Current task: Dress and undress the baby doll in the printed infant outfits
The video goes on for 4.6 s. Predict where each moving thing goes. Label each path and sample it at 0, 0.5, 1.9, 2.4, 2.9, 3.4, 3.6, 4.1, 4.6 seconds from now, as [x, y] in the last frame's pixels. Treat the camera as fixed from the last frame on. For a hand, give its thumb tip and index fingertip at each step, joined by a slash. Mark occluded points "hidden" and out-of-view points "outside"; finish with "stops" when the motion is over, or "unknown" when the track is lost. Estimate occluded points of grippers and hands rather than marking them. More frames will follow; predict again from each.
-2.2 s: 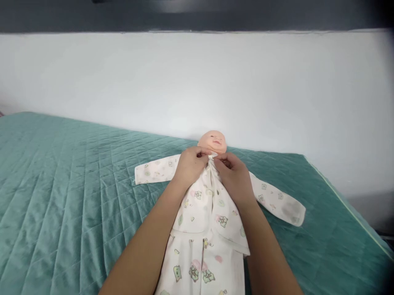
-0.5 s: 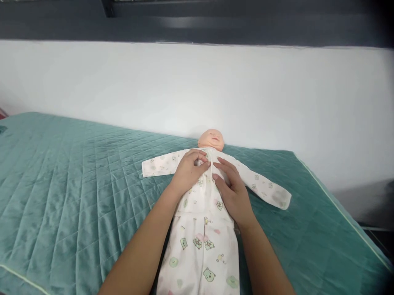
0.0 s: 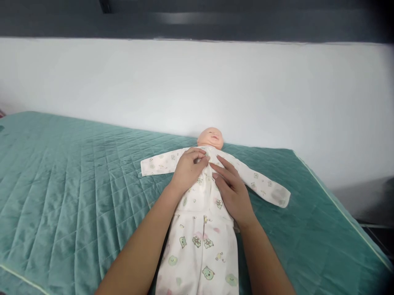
left hand: [208, 158]/[209, 163] [208, 159]/[209, 160] [210, 160]/[210, 162] [206, 163]/[209, 162] [206, 161]/[208, 157] [203, 159]/[207, 160] [205, 173]/[208, 175] [208, 182]/[211, 182] [212, 177]/[211, 180]
right hand: [214, 174]/[209, 165] [215, 174]/[211, 166] [215, 174]/[209, 167] [215, 174]/[210, 167] [216, 174]/[214, 162] [222, 173]/[220, 165] [214, 179]/[218, 183] [211, 184]/[216, 186] [217, 178]/[218, 181]

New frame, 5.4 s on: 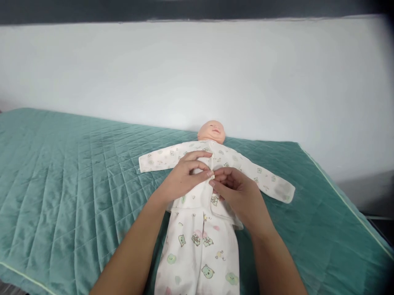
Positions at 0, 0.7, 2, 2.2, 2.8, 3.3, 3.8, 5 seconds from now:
left hand: [213, 173]/[213, 177] [206, 178]/[209, 178] [217, 164]/[217, 145] [215, 167]/[218, 146] [208, 161]/[215, 155] [209, 158]/[217, 150] [187, 153]/[193, 146] [144, 166]/[148, 160]
right hand: [210, 179]/[212, 176] [214, 175]/[215, 175] [215, 171]/[214, 155] [215, 170]/[214, 156] [213, 171]/[211, 160] [212, 172]/[214, 158] [230, 163]/[231, 154] [283, 191]/[283, 183]

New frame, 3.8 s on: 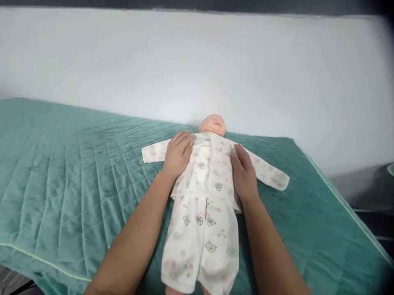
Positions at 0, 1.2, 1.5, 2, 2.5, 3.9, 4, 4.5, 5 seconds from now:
left hand: [191, 144]/[196, 137] [147, 157]/[151, 151] [146, 156]/[151, 150] [148, 158]/[151, 147] [150, 158]/[150, 145] [146, 150]/[148, 145] [147, 150]/[148, 145] [145, 148]/[143, 143] [147, 154]/[145, 146]
right hand: [232, 153]/[233, 145] [279, 180]/[279, 174] [280, 176]/[279, 165] [281, 177]/[278, 164] [278, 176]/[275, 168] [283, 177]/[279, 169] [285, 178]/[280, 170] [266, 198]/[266, 189] outside/[203, 285]

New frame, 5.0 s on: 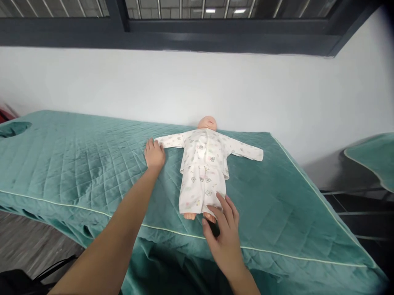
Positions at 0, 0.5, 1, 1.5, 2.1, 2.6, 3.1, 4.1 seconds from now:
left hand: [161, 146]/[159, 141] [161, 156]/[160, 154] stops
right hand: [207, 218]/[206, 208] [199, 210]/[198, 210] [206, 220]/[204, 219] [201, 217]/[198, 209] [220, 220]/[220, 209] [219, 217]/[216, 215] [224, 221]/[222, 219] [203, 215]/[202, 209]

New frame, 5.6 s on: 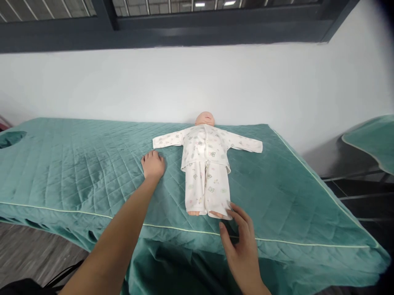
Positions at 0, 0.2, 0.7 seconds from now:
right hand: [223, 223]/[226, 211] [219, 226]/[220, 213] [195, 210]/[192, 209]

